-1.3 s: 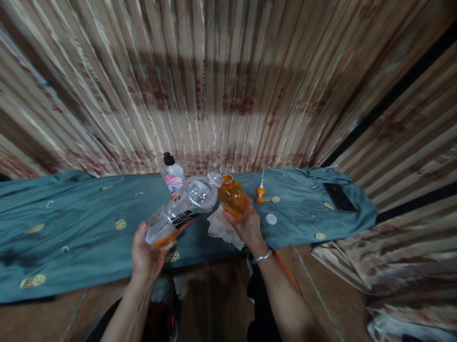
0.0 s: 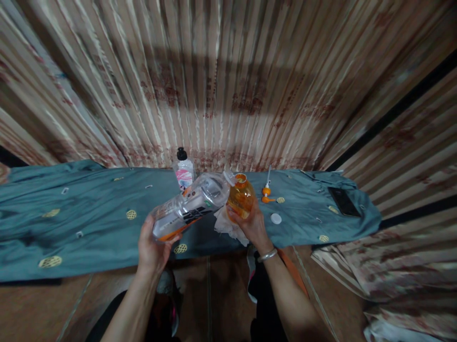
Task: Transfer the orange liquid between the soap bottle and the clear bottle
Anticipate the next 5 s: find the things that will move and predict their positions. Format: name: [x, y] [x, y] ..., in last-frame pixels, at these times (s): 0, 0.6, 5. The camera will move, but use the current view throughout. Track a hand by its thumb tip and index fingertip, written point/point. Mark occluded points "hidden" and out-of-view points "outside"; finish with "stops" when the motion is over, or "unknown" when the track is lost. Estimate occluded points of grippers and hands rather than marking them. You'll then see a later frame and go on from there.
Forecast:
left hand: [157, 211]/[164, 211] [164, 224]/[161, 212] [166, 224]/[159, 214]

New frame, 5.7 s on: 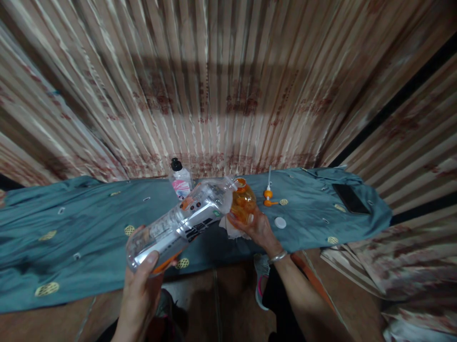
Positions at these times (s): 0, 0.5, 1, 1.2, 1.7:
left hand: [160, 244]/[149, 229] [162, 245]/[145, 228] [164, 246]/[144, 229] [166, 247]/[142, 230] [168, 249]/[140, 233]

